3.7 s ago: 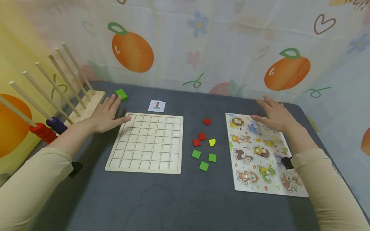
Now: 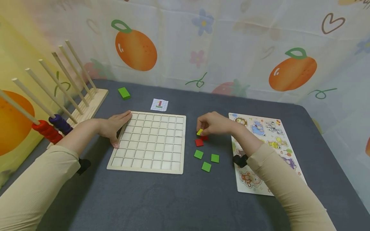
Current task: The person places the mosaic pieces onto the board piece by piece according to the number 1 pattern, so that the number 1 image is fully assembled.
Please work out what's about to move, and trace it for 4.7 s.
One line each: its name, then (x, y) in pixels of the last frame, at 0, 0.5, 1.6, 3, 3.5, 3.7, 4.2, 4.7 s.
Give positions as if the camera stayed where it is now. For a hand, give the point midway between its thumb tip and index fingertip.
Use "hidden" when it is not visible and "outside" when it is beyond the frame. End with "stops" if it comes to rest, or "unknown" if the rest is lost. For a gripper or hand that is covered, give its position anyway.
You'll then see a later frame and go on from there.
yellow quarter-circle mosaic tile: (199, 132) (190, 127) (169, 115) (150, 114) (148, 123) stops
right hand: (196, 134) (186, 127) (165, 116) (148, 114) (145, 120) (145, 120) stops

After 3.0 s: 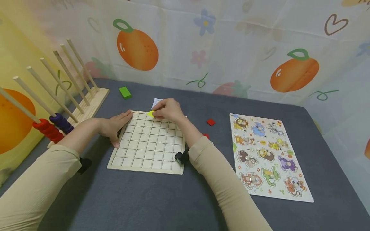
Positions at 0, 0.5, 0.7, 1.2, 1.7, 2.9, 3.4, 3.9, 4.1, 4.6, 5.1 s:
yellow quarter-circle mosaic tile: (151, 114) (148, 122) stops
right hand: (149, 113) (146, 119) (146, 120) (145, 122) (146, 122) (176, 102) (194, 104) (203, 114) (206, 117) (207, 122) (206, 123)

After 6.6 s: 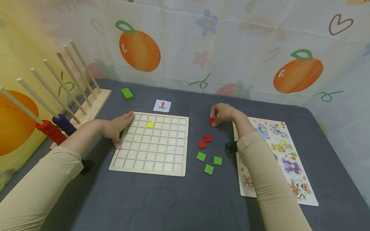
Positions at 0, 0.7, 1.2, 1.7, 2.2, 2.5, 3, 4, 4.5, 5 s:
red square mosaic tile: (212, 121) (208, 119) (198, 117) (188, 118) (177, 119) (173, 121) (164, 121) (158, 123) stops
right hand: (209, 122) (205, 118) (195, 116) (184, 118) (172, 118) (168, 119) (159, 119) (155, 121) stops

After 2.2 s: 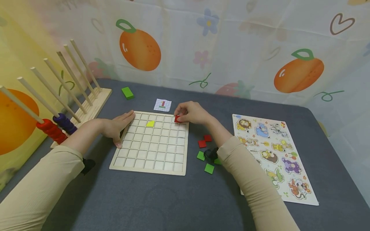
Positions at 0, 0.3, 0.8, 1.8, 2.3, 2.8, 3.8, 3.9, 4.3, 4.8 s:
red square mosaic tile: (177, 119) (173, 120) (164, 120) (159, 123) stops
right hand: (173, 118) (169, 118) (160, 119) (155, 120) (155, 122) (156, 123) (166, 110) (170, 108) (187, 107) (198, 119)

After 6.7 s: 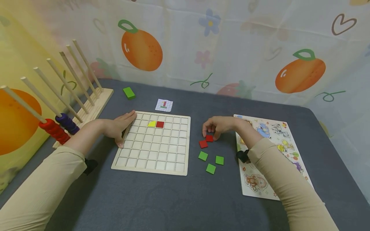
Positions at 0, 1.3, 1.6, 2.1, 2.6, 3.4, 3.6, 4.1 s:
red square mosaic tile: (209, 138) (207, 131) (204, 130) (196, 125) (186, 122) (169, 123) (166, 123) (161, 122)
right hand: (206, 139) (205, 130) (202, 129) (192, 124) (183, 120) (166, 121) (164, 120) (158, 120)

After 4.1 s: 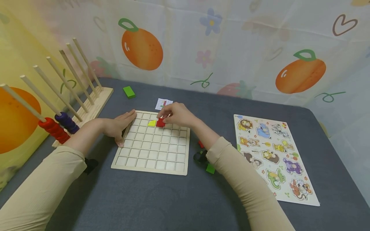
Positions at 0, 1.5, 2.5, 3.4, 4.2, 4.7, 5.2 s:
red square mosaic tile: (161, 122) (158, 130) stops
right hand: (158, 119) (157, 128) (159, 124) (177, 121) (190, 132) (194, 138) (200, 143)

